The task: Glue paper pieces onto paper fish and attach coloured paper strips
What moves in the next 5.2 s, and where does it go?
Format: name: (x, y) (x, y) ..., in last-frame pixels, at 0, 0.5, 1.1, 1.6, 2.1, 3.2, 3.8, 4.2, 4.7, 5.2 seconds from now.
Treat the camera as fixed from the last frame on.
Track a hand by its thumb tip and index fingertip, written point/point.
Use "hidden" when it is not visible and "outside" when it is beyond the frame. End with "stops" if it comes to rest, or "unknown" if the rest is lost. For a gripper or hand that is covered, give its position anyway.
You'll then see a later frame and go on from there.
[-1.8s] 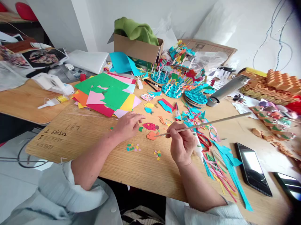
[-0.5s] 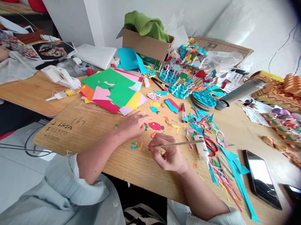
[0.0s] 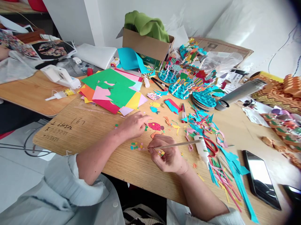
thin wooden stick: (172, 146) (171, 145) (166, 146) (167, 145) (166, 144) (195, 126) (176, 123) stops
right hand: (152, 150)/(150, 153) (150, 150)/(147, 153) (147, 149)/(144, 151) (148, 148)/(143, 150) (146, 147)/(143, 150) (169, 127)/(166, 130) (164, 125)/(163, 130) stops

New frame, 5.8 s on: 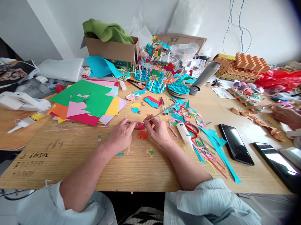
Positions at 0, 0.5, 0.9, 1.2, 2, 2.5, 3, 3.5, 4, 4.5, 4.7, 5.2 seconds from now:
thin wooden stick: (158, 114) (158, 114) (158, 115) (158, 115) (161, 113) (162, 112) (165, 112) (172, 117) (176, 115) (158, 117) (158, 117) (166, 114)
left hand: (128, 131)/(140, 124) (127, 132)/(140, 124) (126, 131)/(136, 127) (127, 131)/(136, 128) (130, 132)/(139, 131) (130, 132)/(138, 130) (128, 131)/(138, 129) (124, 130)/(136, 123) (124, 130)/(136, 125) (127, 131)/(138, 127) stops
right hand: (146, 121)/(146, 126) (145, 122)/(145, 127) (145, 122)/(145, 127) (145, 122)/(144, 126) (147, 117)/(146, 123) (146, 117)/(146, 122) (150, 114)/(150, 118) (153, 124)/(151, 130) (156, 122)/(154, 128) (145, 123)/(144, 127) (144, 123)/(143, 127) (150, 118)/(149, 123)

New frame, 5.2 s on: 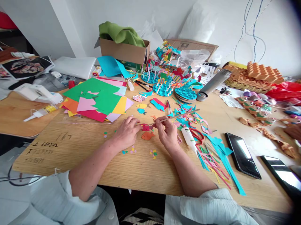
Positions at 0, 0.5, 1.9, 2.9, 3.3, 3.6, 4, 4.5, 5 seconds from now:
thin wooden stick: (173, 117) (179, 116) (175, 117) (180, 118) (180, 119) (161, 129) (156, 129) (171, 120) (166, 127)
left hand: (134, 131)/(142, 129) (134, 131)/(143, 129) (131, 128)/(141, 122) (131, 128)/(139, 120) (131, 128)/(139, 120) stops
right hand: (157, 120)/(155, 124) (163, 117)/(161, 122) (160, 116)/(157, 118) (161, 118)/(157, 121) (159, 119)/(155, 123) (154, 122)/(150, 122) (152, 124)/(149, 124) (153, 125)/(151, 132) (149, 133)/(146, 144)

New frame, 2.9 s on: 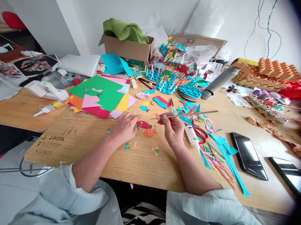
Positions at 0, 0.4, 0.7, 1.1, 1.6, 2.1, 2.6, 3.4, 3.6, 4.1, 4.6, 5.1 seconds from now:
thin wooden stick: (183, 115) (183, 116) (164, 126) (159, 127) (174, 117) (168, 124) (164, 127) (152, 130) (168, 120) (164, 111) (162, 112) (162, 112)
right hand: (164, 115)/(160, 119) (162, 116)/(158, 120) (157, 120)/(153, 119) (155, 121)/(152, 121) (156, 122)/(153, 129) (152, 130)/(148, 140) (146, 134)/(146, 143) (142, 137)/(144, 146) (151, 126)/(149, 137) (151, 116)/(150, 123) stops

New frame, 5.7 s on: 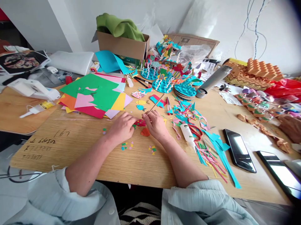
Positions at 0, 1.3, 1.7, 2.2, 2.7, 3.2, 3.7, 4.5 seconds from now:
thin wooden stick: (155, 106) (162, 103) (163, 104) (160, 104) (160, 106) (163, 106) (170, 111) (164, 126)
right hand: (143, 115)/(143, 121) (148, 110)/(145, 117) (148, 110)/(145, 117) (146, 113)/(146, 121) (147, 112)/(145, 120) (149, 111)/(145, 118) (157, 112)/(155, 116) (144, 135)/(141, 143)

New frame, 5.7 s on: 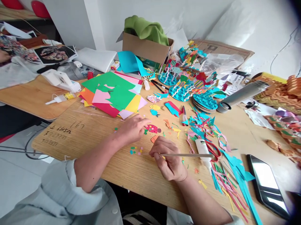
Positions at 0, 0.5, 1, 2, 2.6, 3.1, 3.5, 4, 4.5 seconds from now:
thin wooden stick: (181, 155) (173, 158) (173, 156) (187, 147) (183, 131) (182, 130) (181, 130) (181, 128) (182, 127)
right hand: (156, 155)/(151, 159) (150, 156)/(144, 160) (150, 155)/(144, 158) (159, 144)/(152, 148) (168, 126)/(162, 129) (166, 126)/(161, 128) (166, 126)/(160, 129) (166, 125)/(160, 128) (168, 124)/(161, 127)

